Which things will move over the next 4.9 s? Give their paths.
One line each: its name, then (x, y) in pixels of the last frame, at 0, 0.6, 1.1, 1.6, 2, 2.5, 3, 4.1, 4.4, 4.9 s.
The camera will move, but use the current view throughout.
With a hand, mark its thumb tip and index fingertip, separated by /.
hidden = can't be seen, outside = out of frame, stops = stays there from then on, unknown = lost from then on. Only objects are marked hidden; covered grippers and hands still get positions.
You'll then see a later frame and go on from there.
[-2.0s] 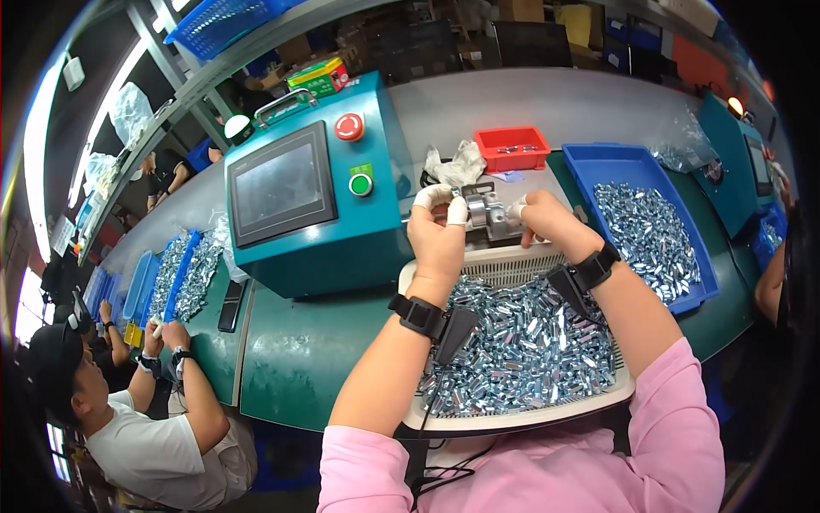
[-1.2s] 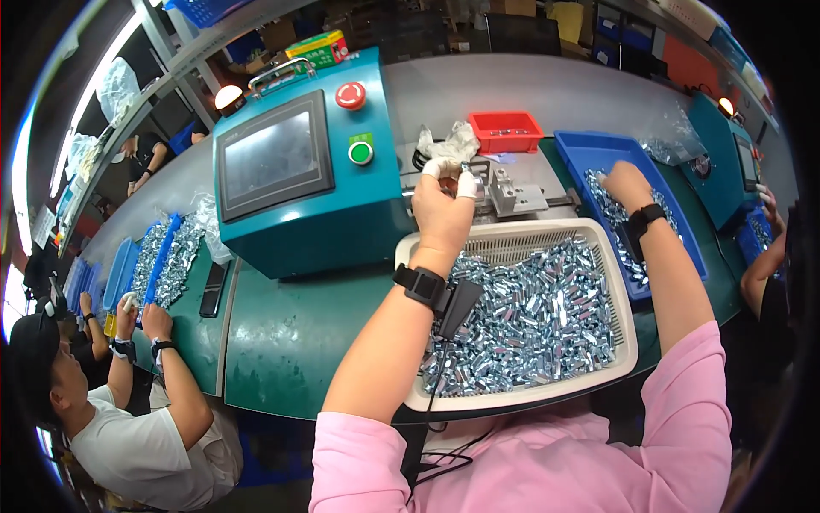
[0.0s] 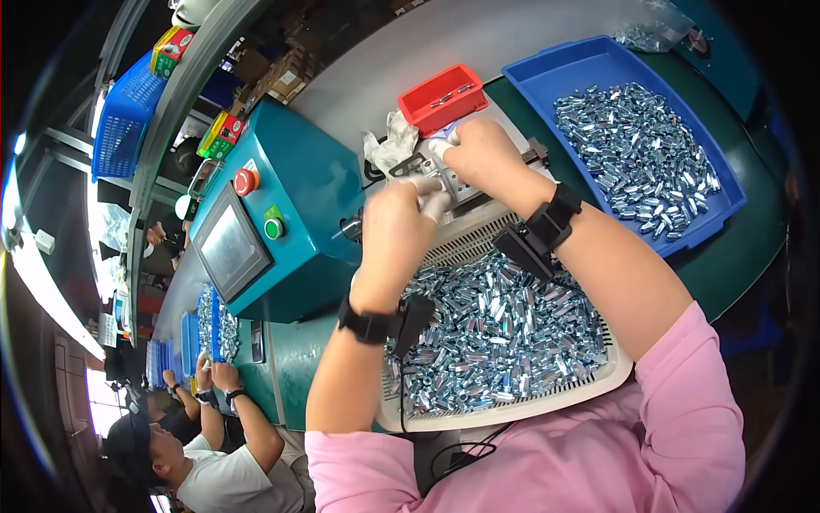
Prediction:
sliding metal fixture block: (451, 183) (429, 199) (427, 197) (432, 196) (424, 183) (460, 181) (451, 180) (428, 194) stops
small silver metal fitting: (429, 168) (420, 194) (419, 191) (424, 191) hidden hidden hidden hidden hidden hidden
small silver metal fitting: hidden hidden (396, 193) (383, 189) (395, 178) (396, 178) hidden (417, 191) stops
left hand: (439, 199)/(432, 186) (484, 285)/(476, 275) (412, 208)/(398, 194) (395, 193)/(378, 178) (399, 190)/(387, 175) (403, 192)/(393, 174) (412, 184)/(408, 170) (467, 293)/(470, 279) (468, 288)/(469, 273) (375, 197)/(368, 179)
right hand: (439, 147)/(455, 155) (437, 189)/(447, 200) (435, 185)/(442, 197) (437, 179)/(452, 184) (443, 159)/(455, 150) (487, 110)/(509, 108) (438, 137)/(441, 142) (440, 192)/(448, 201) stops

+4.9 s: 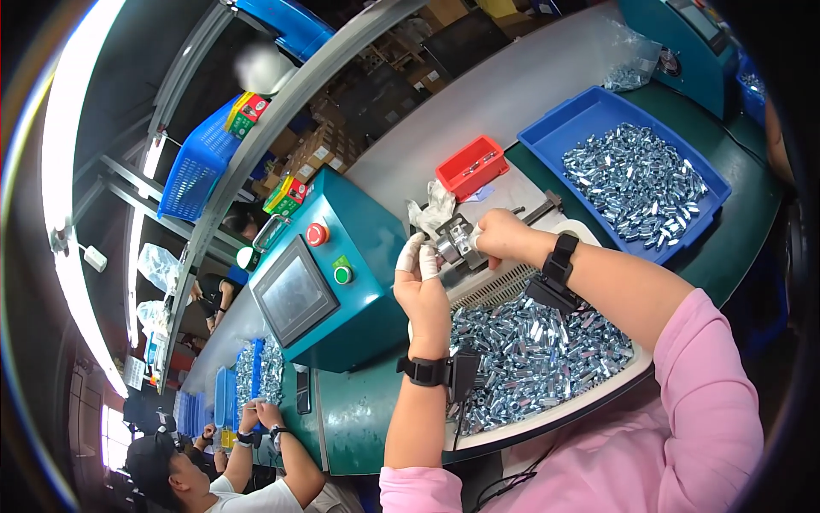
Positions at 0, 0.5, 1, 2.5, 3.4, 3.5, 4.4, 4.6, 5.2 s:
sliding metal fixture block: (471, 246) (472, 242) (496, 235) (475, 242) (473, 247) (473, 249) (476, 239) (494, 233) (494, 233)
small silver metal fitting: (425, 240) (426, 241) (429, 240) (461, 235) (464, 245) (465, 247) hidden hidden hidden
small silver metal fitting: hidden hidden hidden hidden (399, 240) (396, 241) (426, 234) (425, 236) (431, 235)
left hand: (431, 248)/(424, 234) (432, 244)/(424, 240) (434, 243)/(427, 238) (504, 290)/(499, 283) (406, 250)/(398, 239) (403, 250)/(395, 239) (431, 242)/(422, 232) stops
right hand: (480, 244)/(483, 254) (482, 235)/(489, 235) (558, 154)/(561, 152) (479, 213)/(487, 215) (481, 239)/(481, 252) (481, 240)/(481, 252) (475, 234)/(487, 229) (491, 202)/(500, 195) (477, 188)/(493, 192)

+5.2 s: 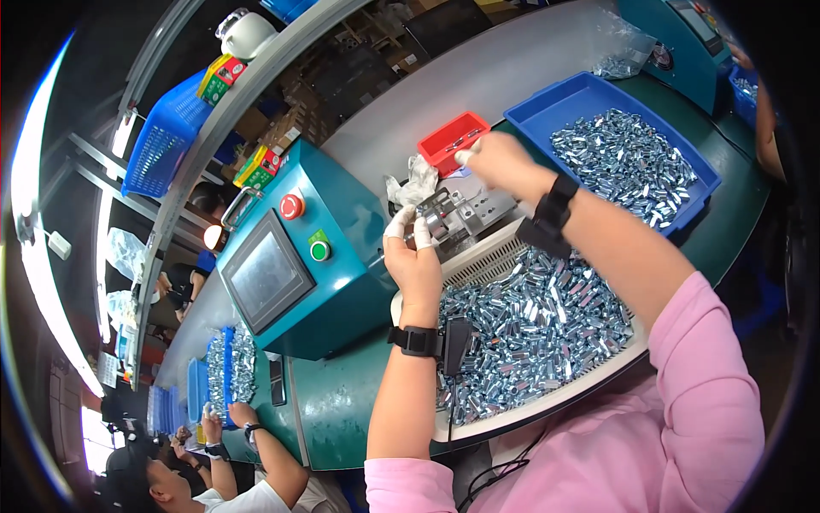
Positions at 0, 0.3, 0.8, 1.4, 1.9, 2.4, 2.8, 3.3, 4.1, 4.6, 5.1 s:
sliding metal fixture block: (482, 209) (469, 214) (470, 216) (468, 216) (461, 222) (461, 224) (459, 220) (462, 219) (487, 208) (475, 210) (471, 209)
small silver metal fitting: (418, 209) (452, 200) (454, 203) (457, 207) (452, 219) (453, 222) (450, 218) hidden hidden hidden hidden
small silver metal fitting: hidden hidden hidden hidden hidden (396, 227) (411, 215) (420, 218) (430, 216) (451, 203) (455, 202)
left hand: (421, 222)/(412, 209) (451, 213)/(445, 200) (449, 213)/(447, 206) (499, 243)/(486, 241) (513, 286)/(502, 275) (415, 230)/(398, 214) (418, 224)/(403, 209) (423, 226)/(414, 212) (428, 230)/(422, 212) (452, 213)/(446, 204) (485, 238)/(475, 230)
right hand: (466, 162)/(481, 167) (465, 175)/(469, 172) (463, 178)/(465, 173) (473, 180)/(473, 181) (465, 216)/(475, 226) (466, 218)/(474, 228) (464, 215)/(471, 222) (468, 212)/(475, 212) (500, 139)/(512, 147) (462, 173)/(461, 177) (472, 179)/(473, 183)

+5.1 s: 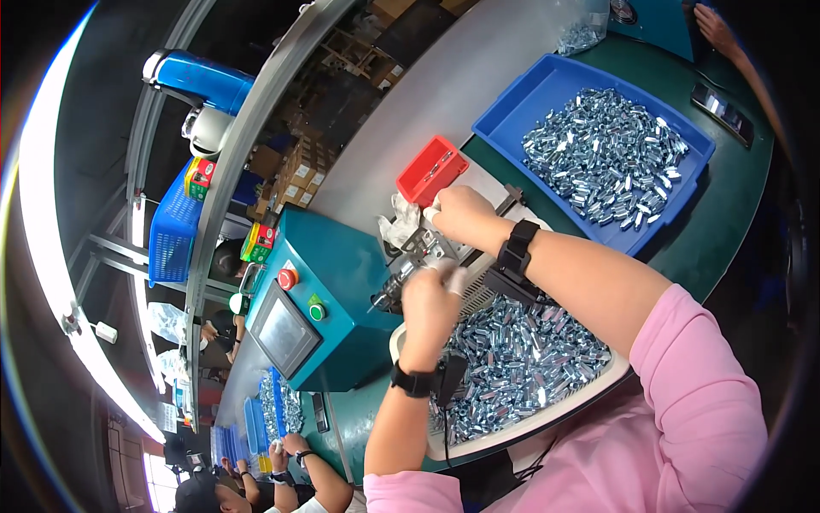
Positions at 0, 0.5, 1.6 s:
small silver metal fitting: (427, 240) (427, 259) (428, 254)
left hand: (457, 273)/(448, 266) (492, 325)/(486, 315) (382, 279)/(370, 270)
right hand: (437, 215)/(442, 215) (438, 256)/(446, 265) (446, 245)/(452, 247)

